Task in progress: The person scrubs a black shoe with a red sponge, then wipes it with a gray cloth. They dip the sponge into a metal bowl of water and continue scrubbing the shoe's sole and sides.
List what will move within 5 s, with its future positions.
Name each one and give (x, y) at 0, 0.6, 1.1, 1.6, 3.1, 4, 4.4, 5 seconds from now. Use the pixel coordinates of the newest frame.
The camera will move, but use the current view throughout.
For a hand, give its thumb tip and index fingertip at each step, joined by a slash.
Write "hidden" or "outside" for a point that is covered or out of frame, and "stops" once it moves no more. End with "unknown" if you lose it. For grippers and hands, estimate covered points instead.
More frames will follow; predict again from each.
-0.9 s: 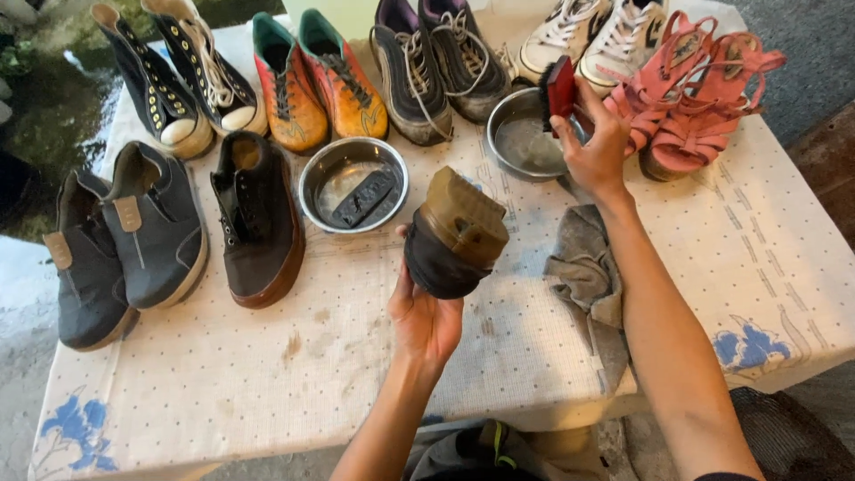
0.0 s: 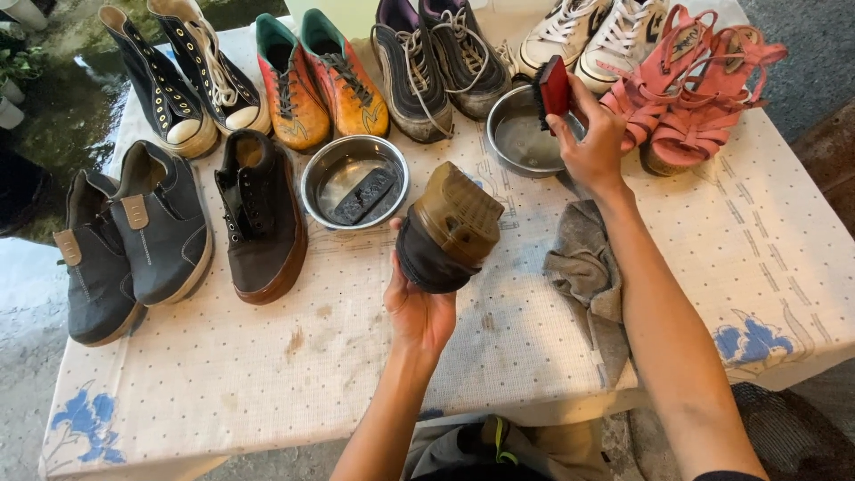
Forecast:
red scrub brush with black bristles: (552, 91) (552, 90) (535, 98) hidden (537, 111) (548, 56) (536, 67) (554, 62)
right hand: (545, 111)/(570, 72) (544, 112)/(569, 72) (543, 115)/(548, 75) (644, 33)/outside (557, 118)/(527, 96) (575, 71)/(542, 42) (554, 96)/(525, 58) (572, 78)/(542, 46)

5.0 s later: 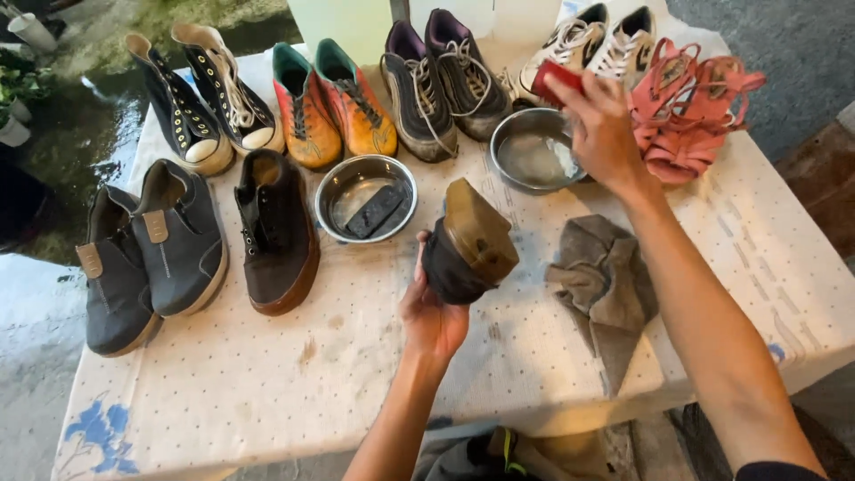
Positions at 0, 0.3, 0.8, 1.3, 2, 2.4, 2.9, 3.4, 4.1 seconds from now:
black shoe with gum sole: (469, 243) (467, 239) (471, 241) (474, 238) (507, 251) (518, 280) (499, 292) (479, 319) (525, 283)
red scrub brush with black bristles: (556, 84) (541, 110) (552, 93) (543, 117) (556, 118) (559, 115) (577, 123) (571, 111) (628, 287)
left hand: (425, 267)/(425, 231) (424, 267)/(425, 233) (431, 269)/(428, 234) (432, 270)/(429, 235) (492, 286)/(462, 242) (527, 332)/(483, 295) (454, 324)/(465, 285) (445, 364)/(464, 322) (485, 301)/(508, 260)
right hand: (571, 98)/(544, 70) (585, 118)/(544, 88) (570, 116)/(538, 91) (569, 123)/(531, 93) (568, 131)/(547, 99) (570, 135)/(557, 103) (593, 114)/(594, 82) (561, 123)/(573, 66) (643, 303)/(652, 231)

